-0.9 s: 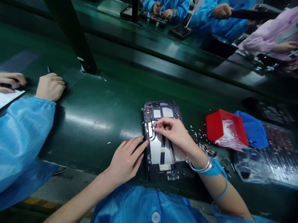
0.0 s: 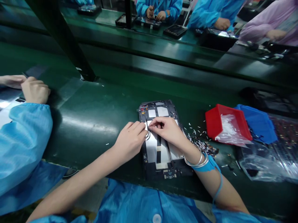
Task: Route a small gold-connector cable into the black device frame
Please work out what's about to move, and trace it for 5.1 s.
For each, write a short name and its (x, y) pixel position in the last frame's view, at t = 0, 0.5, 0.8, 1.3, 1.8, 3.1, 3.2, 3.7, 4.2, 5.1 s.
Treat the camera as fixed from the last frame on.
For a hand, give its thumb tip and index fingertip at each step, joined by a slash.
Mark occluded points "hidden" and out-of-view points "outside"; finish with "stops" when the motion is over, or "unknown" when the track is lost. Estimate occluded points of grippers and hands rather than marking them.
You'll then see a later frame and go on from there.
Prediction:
small black cable with gold connector: (149, 133) (149, 133) (149, 133) (150, 134) (149, 134) (148, 130) (148, 130) (148, 130) (149, 133) (150, 127)
left hand: (145, 133)/(146, 136) (126, 120)/(126, 122) (139, 144)/(146, 133) (129, 142)/(131, 125) (141, 154)/(146, 142) (146, 157)/(150, 140) (146, 157)/(149, 140) (148, 148)/(151, 133) (139, 156)/(141, 140) (142, 164)/(138, 143)
right hand: (149, 127)/(149, 128) (149, 128)/(149, 129) (150, 126)/(149, 129) (150, 126)/(150, 129) (149, 127)/(148, 128) (149, 126)/(148, 128) (149, 126)/(148, 128) (160, 120)/(156, 115) (184, 148)/(186, 143) (153, 138)/(144, 132)

